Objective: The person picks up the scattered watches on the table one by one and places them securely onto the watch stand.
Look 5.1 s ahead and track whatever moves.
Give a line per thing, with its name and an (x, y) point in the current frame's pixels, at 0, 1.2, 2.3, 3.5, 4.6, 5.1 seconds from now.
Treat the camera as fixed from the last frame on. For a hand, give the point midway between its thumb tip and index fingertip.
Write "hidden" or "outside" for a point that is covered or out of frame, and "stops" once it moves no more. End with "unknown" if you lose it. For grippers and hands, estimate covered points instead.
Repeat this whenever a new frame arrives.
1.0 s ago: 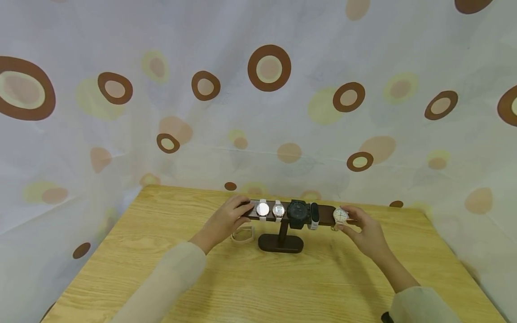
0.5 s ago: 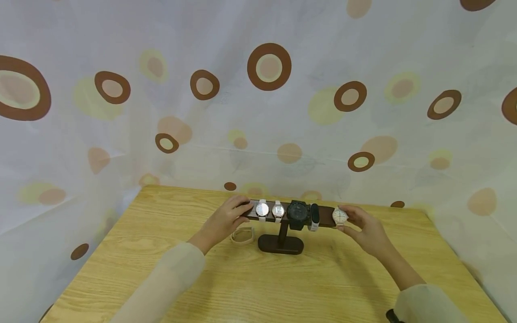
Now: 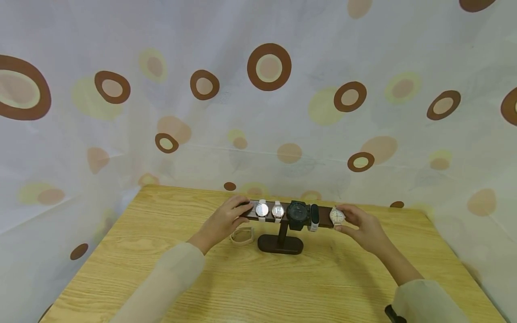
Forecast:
left hand: (257, 211) (258, 210) (258, 211) (252, 213) (256, 231) (260, 234)
right hand: (337, 216) (331, 216) (328, 217) (327, 223) (280, 263) (277, 266)

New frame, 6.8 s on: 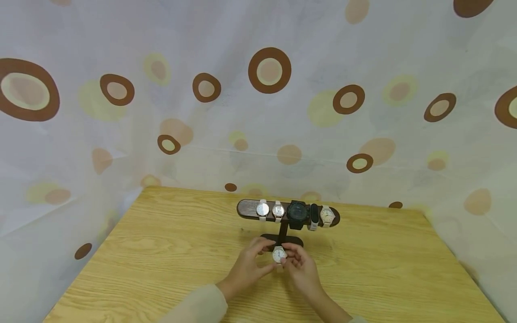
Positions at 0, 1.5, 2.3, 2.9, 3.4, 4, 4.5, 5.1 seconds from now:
white watch with silver-rimmed face: (279, 255) (252, 247) (231, 232) (225, 214) (231, 206) (239, 206) (242, 207) (247, 208)
left hand: (282, 251) (262, 244) (241, 230) (236, 214) (241, 206) (249, 207) (251, 207) (256, 208)
right hand: (286, 249) (314, 245) (333, 219) stops

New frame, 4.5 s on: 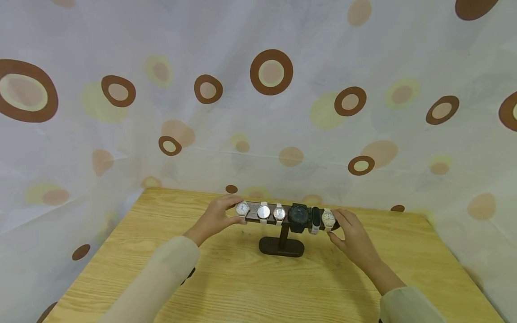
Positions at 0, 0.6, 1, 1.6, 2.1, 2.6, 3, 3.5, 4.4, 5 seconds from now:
left hand: (252, 209) (257, 210) (259, 211) (259, 211) (258, 210) (254, 215) (254, 230) (255, 239) (259, 256) (259, 259)
right hand: (331, 219) (333, 219) (333, 220) (333, 220) (333, 221) (335, 225) (330, 243) (330, 255) stops

